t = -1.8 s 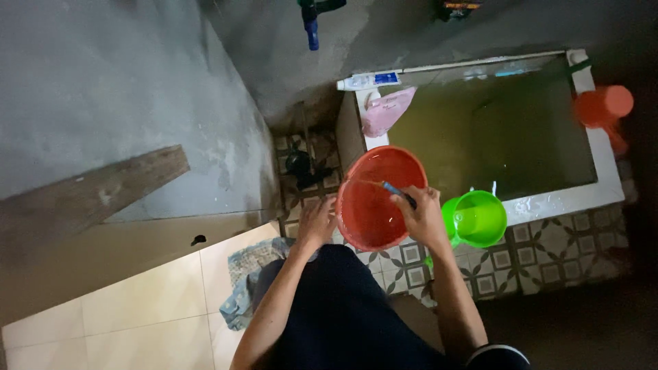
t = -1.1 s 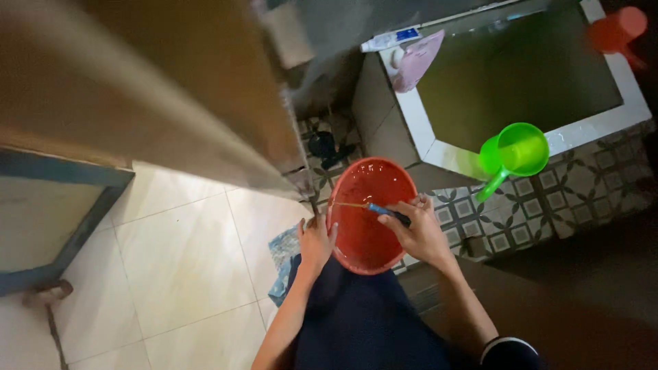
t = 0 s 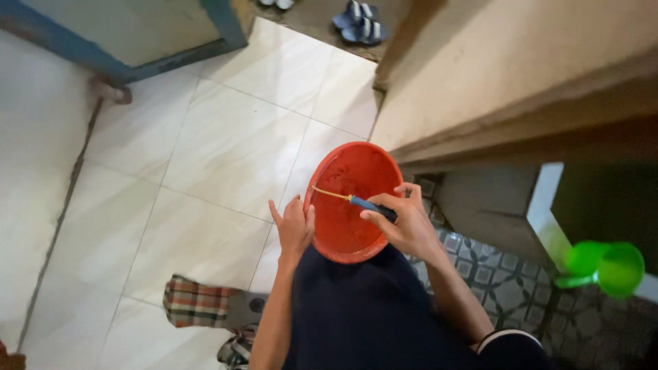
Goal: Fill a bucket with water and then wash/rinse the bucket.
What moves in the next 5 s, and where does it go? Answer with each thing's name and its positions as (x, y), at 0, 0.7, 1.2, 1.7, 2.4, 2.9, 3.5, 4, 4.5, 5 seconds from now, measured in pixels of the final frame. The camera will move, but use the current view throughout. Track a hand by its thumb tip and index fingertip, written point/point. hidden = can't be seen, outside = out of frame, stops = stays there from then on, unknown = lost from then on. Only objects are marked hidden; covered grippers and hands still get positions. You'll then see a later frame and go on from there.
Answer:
orange plastic bucket with blue grip: (354, 202) (318, 109) (325, 61) (338, 11) outside outside outside outside outside outside
left hand: (311, 207)/(304, 208) (279, 134)/(271, 132) (286, 87)/(280, 90) (297, 38)/(291, 41) outside outside outside outside outside outside
right hand: (364, 218)/(368, 207) (321, 111)/(326, 103) (323, 41)/(330, 39) outside outside outside outside outside outside outside

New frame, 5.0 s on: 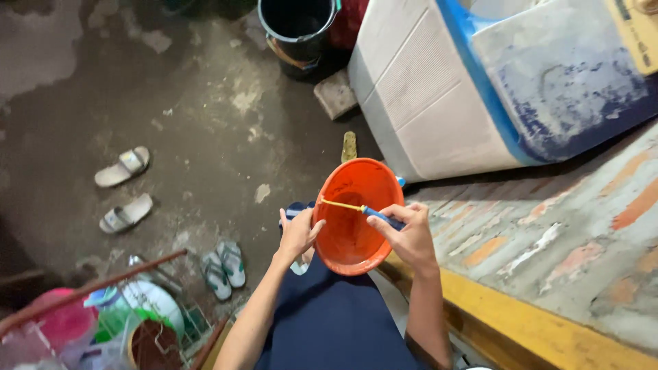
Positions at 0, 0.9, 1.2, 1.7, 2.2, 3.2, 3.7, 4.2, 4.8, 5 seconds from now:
orange plastic bucket with blue grip: (357, 216) (394, 186) (394, 178) (380, 130) (366, 58) outside outside outside outside outside
left hand: (323, 222)/(316, 214) (352, 178)/(340, 182) (352, 170)/(340, 173) (340, 126)/(328, 128) (326, 56)/(314, 59) outside outside outside outside outside
right hand: (370, 222)/(379, 220) (415, 179)/(421, 179) (416, 168)/(422, 171) (397, 112)/(404, 114) (388, 25)/(395, 28) outside outside outside outside outside

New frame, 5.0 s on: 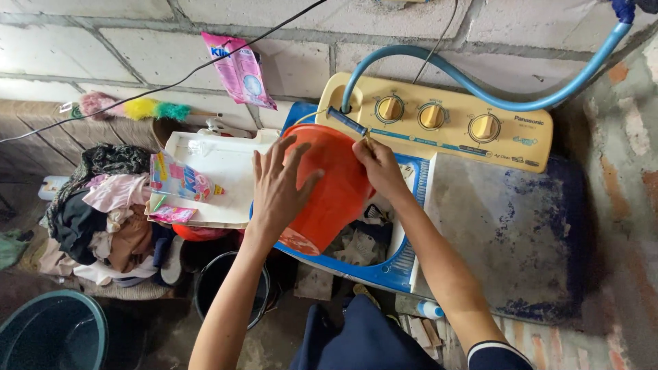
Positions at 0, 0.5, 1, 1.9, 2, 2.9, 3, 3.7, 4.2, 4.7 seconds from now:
orange plastic bucket with blue grip: (321, 187) (335, 180) (380, 187) (417, 262) (424, 278) outside outside outside outside outside
left hand: (320, 174)/(306, 144) (300, 196)/(295, 166) (296, 224)/(295, 196) (357, 283)/(354, 243) (367, 296)/(364, 255) outside/(361, 349) outside/(352, 357) outside outside outside
right hand: (355, 144)/(358, 156) (388, 151)/(383, 157) (450, 192)/(443, 198) (478, 287)/(481, 290) (497, 308)/(495, 305) outside outside outside outside outside

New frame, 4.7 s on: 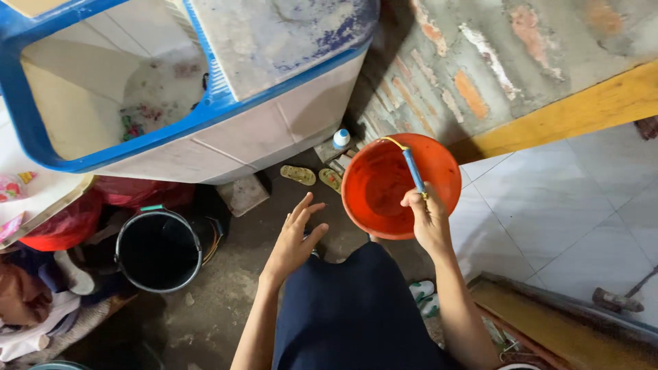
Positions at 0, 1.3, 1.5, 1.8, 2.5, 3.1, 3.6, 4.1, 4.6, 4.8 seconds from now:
orange plastic bucket with blue grip: (400, 186) (431, 196) (426, 194) (416, 189) (408, 203) (406, 202) (428, 205) (460, 221) (475, 221) (474, 234)
left hand: (326, 227)/(321, 204) (404, 219)/(390, 200) (402, 220)/(389, 200) (389, 227)/(376, 208) (380, 237)/(367, 217) (385, 229)/(370, 209) (432, 223)/(414, 207) (482, 228)/(459, 217) (500, 235)/(476, 227) (505, 247)/(481, 239)
right hand: (413, 193)/(410, 200) (441, 198)/(441, 200) (440, 199)/(440, 200) (436, 199)/(435, 201) (427, 209)/(424, 208) (428, 211)/(422, 207) (472, 197)/(464, 190) (504, 191)/(494, 190) (512, 194)/(505, 194) (512, 208)/(504, 206)

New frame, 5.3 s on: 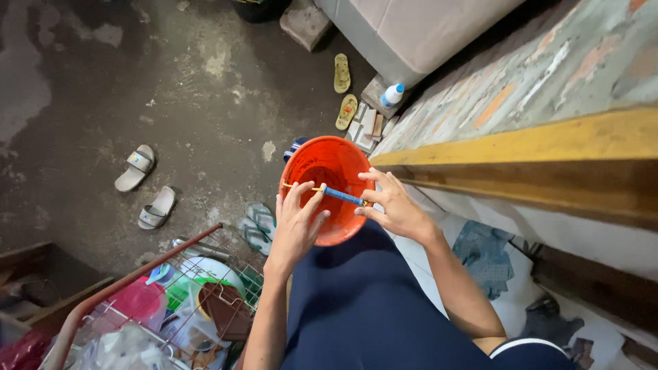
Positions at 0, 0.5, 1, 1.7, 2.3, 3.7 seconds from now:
orange plastic bucket with blue grip: (327, 190) (348, 226) (401, 250) (495, 298) (532, 317) (548, 331)
left hand: (325, 215)/(323, 189) (340, 248)/(341, 224) (379, 266)/(383, 242) (470, 308)/(476, 284) (509, 335)/(512, 308) (520, 341)/(524, 315)
right hand: (360, 213)/(364, 206) (375, 253)/(378, 247) (413, 274)/(421, 265) (506, 320)/(509, 314) (544, 340)/(547, 331) (559, 353)/(562, 348)

